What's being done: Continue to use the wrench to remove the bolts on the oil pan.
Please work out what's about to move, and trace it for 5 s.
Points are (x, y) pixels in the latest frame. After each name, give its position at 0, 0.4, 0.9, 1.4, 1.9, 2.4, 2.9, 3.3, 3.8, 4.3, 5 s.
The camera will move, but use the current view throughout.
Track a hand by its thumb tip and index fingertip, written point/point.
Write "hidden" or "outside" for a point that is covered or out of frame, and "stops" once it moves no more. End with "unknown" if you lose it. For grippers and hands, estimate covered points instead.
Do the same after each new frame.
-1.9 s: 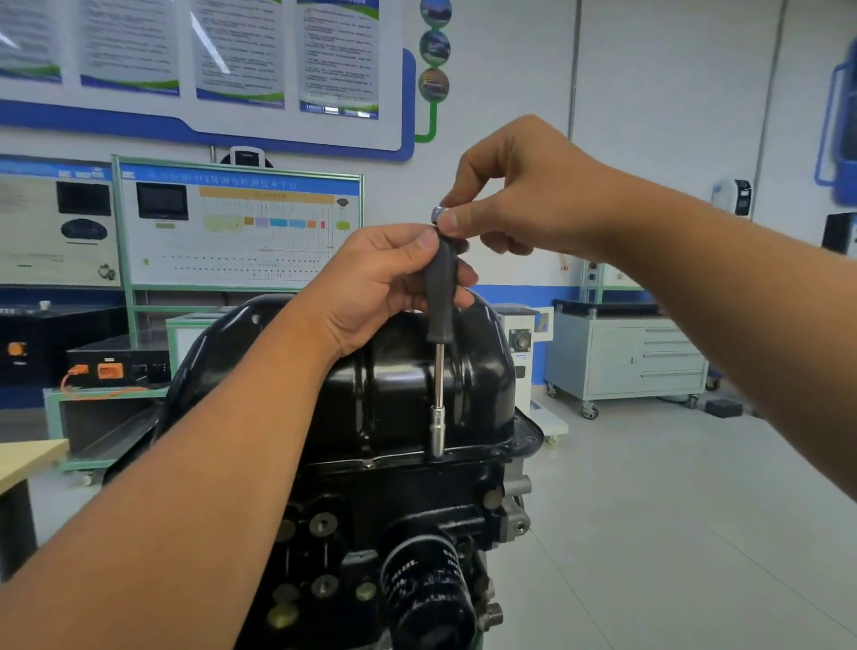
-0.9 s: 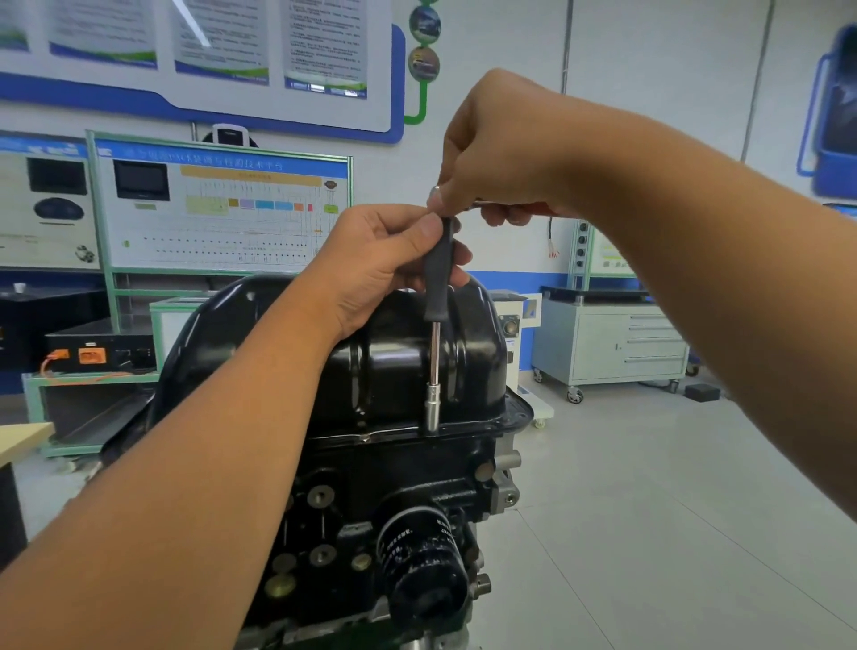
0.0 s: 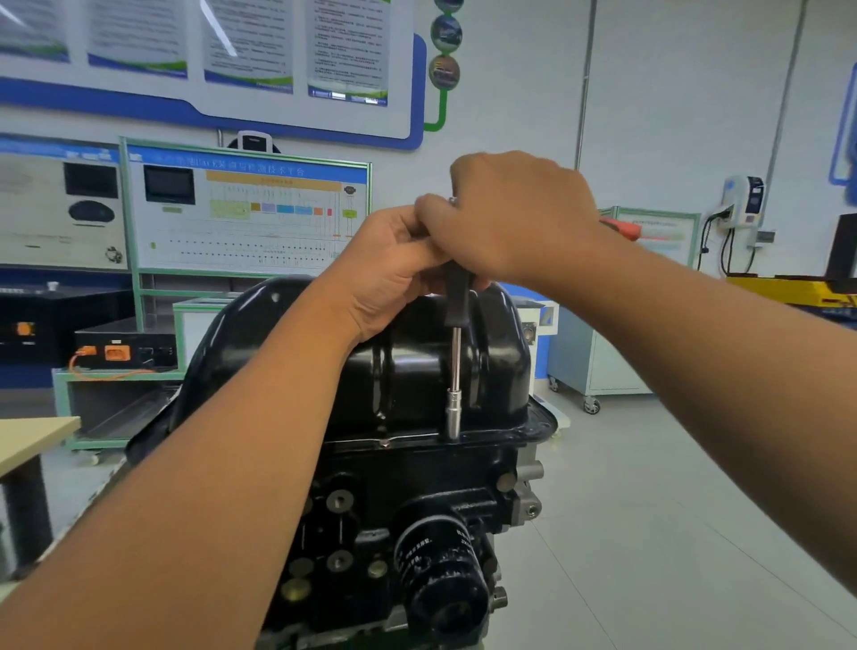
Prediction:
ratchet wrench with red handle: (549, 217) (537, 217) (521, 215) (505, 213) (531, 154) (543, 406) (518, 419) (499, 430) (493, 423) stops
left hand: (462, 245)/(475, 236) (464, 248)/(480, 239) (466, 258)/(471, 245) (470, 263)/(484, 244) (477, 271)/(490, 228) (458, 235)/(486, 213) (483, 252)/(485, 225) (461, 245)/(471, 231) (472, 245)/(475, 225) (451, 234)/(477, 214) (456, 236)/(481, 217)
right hand: (430, 188)/(470, 210) (444, 200)/(479, 216) (409, 181)/(468, 206) (437, 205)/(466, 188) (504, 143)/(502, 142) (501, 373)/(517, 417) (430, 404)/(460, 443) (437, 410)/(463, 444) (433, 413)/(464, 440) (433, 412)/(469, 444) (427, 408)/(467, 437)

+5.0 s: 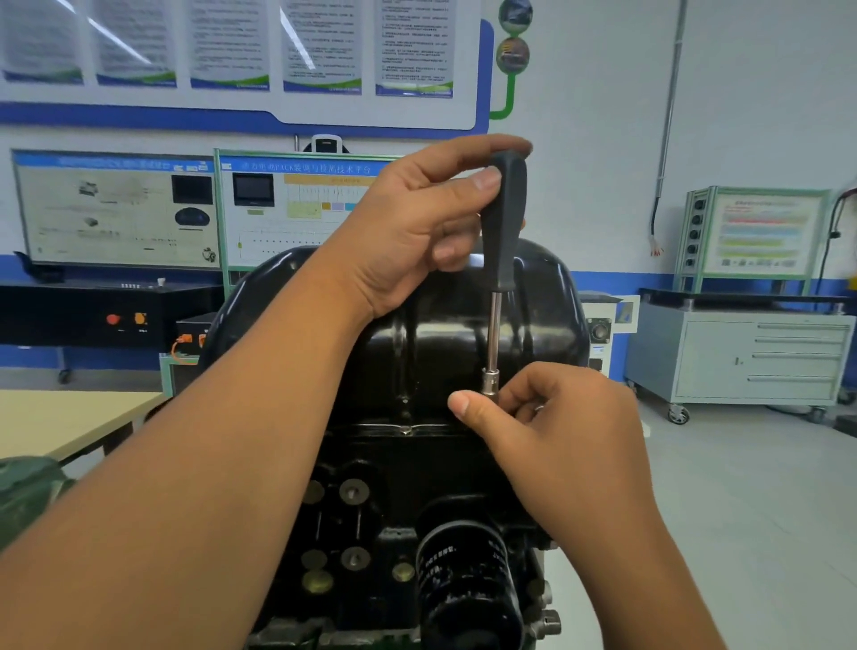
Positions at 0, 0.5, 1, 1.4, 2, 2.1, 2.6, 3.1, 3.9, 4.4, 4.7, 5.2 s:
left hand: (490, 183)/(521, 156) (489, 186)/(496, 162) (479, 178)/(503, 156) (491, 179)/(525, 161) (509, 190)/(531, 179) (501, 191)/(517, 180) (534, 205)/(523, 176) (530, 205)/(495, 179) (508, 185)/(526, 181) (503, 174)/(526, 192) (497, 182)/(519, 204) (510, 183)/(520, 195)

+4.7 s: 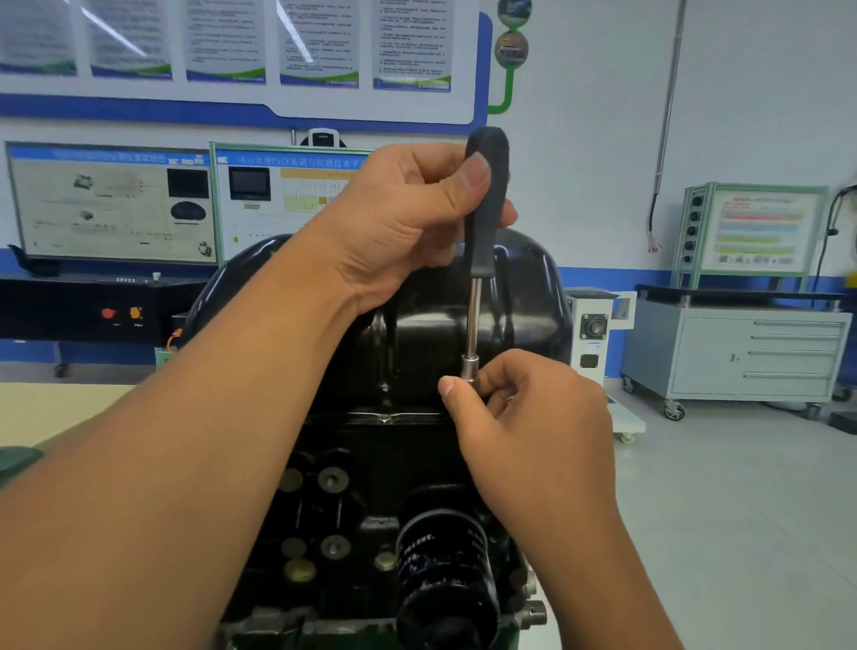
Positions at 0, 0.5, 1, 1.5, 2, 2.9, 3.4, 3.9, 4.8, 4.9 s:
ratchet wrench with red handle: hidden hidden hidden hidden hidden (538, 453) (615, 181) (601, 112) (619, 91) (618, 109)
left hand: (476, 167)/(499, 189) (490, 168)/(501, 181) (478, 180)/(469, 171) (449, 155)/(498, 181) (496, 165)/(475, 179) (493, 174)/(491, 155) (494, 163)/(496, 165) (497, 166)/(493, 137) (497, 171)/(501, 163) (496, 176)/(502, 166)
right hand: (442, 369)/(475, 410) (441, 366)/(476, 412) (431, 367)/(470, 409) (439, 367)/(475, 410) (426, 368)/(475, 408) (489, 383)/(486, 361) (558, 84)/(546, 90) (495, 94)/(504, 106) (491, 102)/(512, 112) (492, 107)/(519, 123)

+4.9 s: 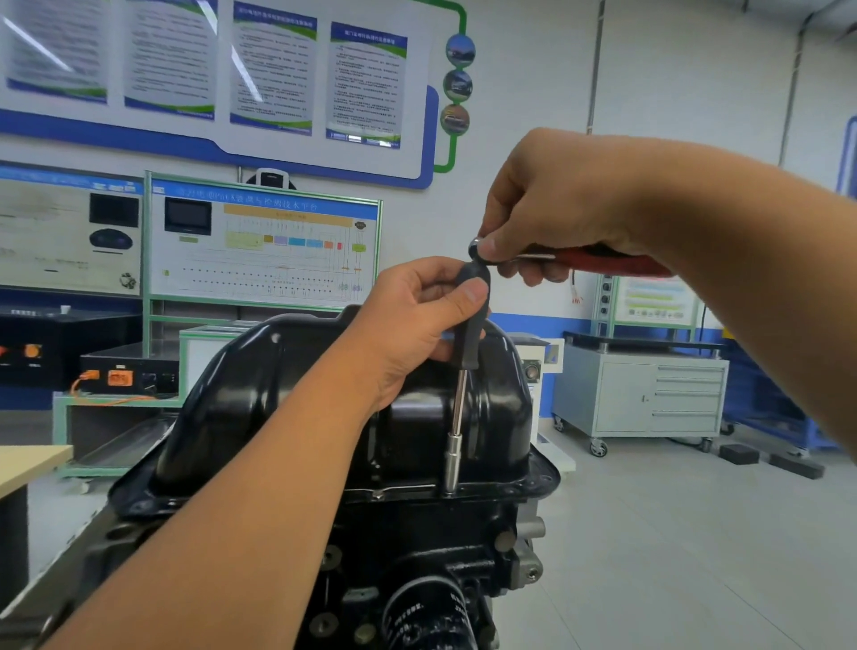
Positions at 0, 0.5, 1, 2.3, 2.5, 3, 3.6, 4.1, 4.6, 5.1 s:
ratchet wrench with red handle: (570, 259) (562, 250) (564, 259) (550, 257) (521, 261) (525, 255) (531, 254) (560, 270) (526, 258) (609, 322)
left hand: (478, 291)/(482, 282) (476, 286)/(495, 281) (500, 294)/(487, 282) (489, 309)/(478, 291) (483, 311)/(473, 286) (481, 320)/(477, 292) (488, 321)/(485, 299) (489, 329)/(485, 303) (487, 306)/(488, 306) (494, 309)/(478, 264)
right hand: (478, 242)/(498, 256) (498, 252)/(494, 254) (483, 251)/(500, 251) (517, 268)/(539, 272) (502, 280)/(494, 276) (489, 276)/(496, 275) (518, 272)/(504, 269) (517, 286)/(527, 290) (483, 266)/(474, 249) (525, 230)/(533, 236)

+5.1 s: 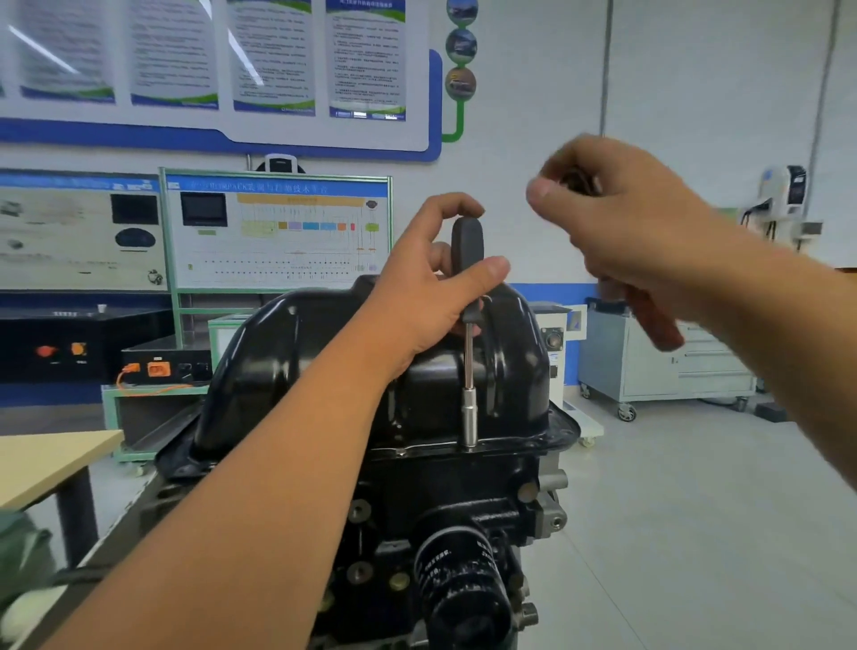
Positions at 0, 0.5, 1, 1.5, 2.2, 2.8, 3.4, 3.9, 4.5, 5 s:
socket driver with dark grey handle: (469, 328) (459, 324) (470, 325) (489, 325) (476, 324) (479, 323) (470, 323) stops
ratchet wrench with red handle: (623, 268) (542, 456) (504, 441) (504, 437) (503, 439) (506, 439) (504, 439) stops
left hand: (503, 265)/(484, 220) (483, 245)/(461, 225) (468, 243)/(477, 217) (495, 243)/(501, 221) (501, 256)/(490, 215) (474, 240)/(492, 214) (448, 235)/(479, 210) (472, 236)/(483, 215) (457, 239)/(480, 211) (449, 244)/(475, 206)
right hand: (530, 179)/(540, 185) (495, 432)/(504, 452) (455, 427)/(502, 477) (456, 424)/(505, 469) (452, 426)/(500, 471) (454, 426)/(502, 474) (453, 423)/(498, 470) stops

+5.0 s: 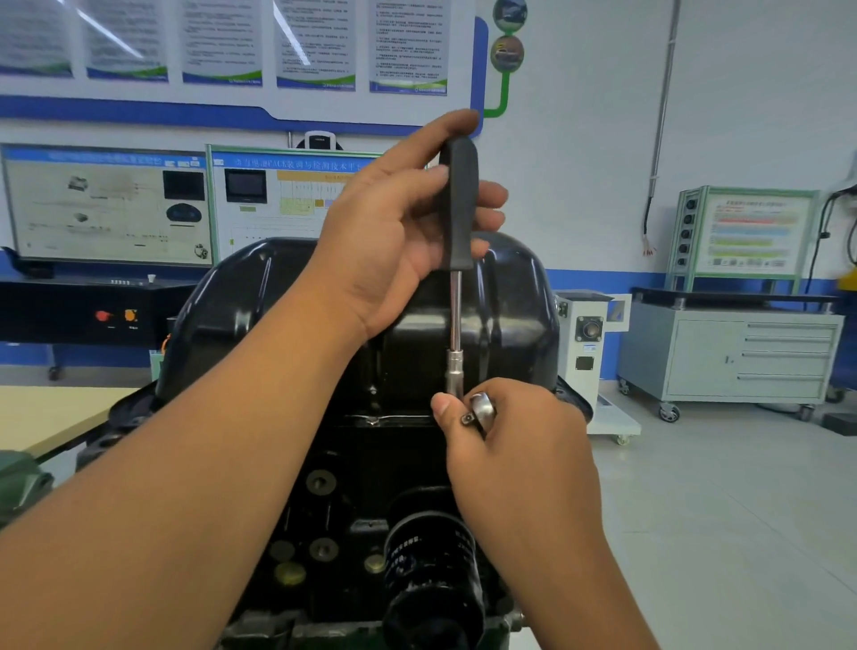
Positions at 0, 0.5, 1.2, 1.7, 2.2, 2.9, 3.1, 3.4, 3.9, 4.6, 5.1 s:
socket driver with dark grey handle: (455, 272) (457, 271) (452, 270) (438, 257) (407, 249) (409, 264) (402, 274) (389, 280) (384, 277) (381, 284) (380, 285)
ratchet wrench with red handle: (485, 414) (484, 416) (482, 415) (490, 416) (480, 404) (591, 438) (592, 474) (545, 488) (564, 472) (528, 468) (391, 129)
left hand: (439, 179)/(472, 132) (449, 167)/(472, 135) (453, 181)/(466, 154) (419, 164)/(427, 148) (412, 152)/(422, 148) (426, 176)/(417, 149) (427, 193)/(422, 158) (424, 207)/(424, 165) (405, 196)/(395, 158) (383, 171)/(402, 154) (385, 175)/(400, 169)
right hand: (435, 386)/(478, 450) (431, 387)/(464, 433) (437, 381)/(470, 443) (445, 389)/(462, 436) (441, 380)/(476, 439) (499, 365)/(515, 382) (543, 338)/(522, 348) (498, 339)/(502, 349) (515, 354)/(511, 352) (479, 348)/(487, 364) (369, 110)/(390, 127)

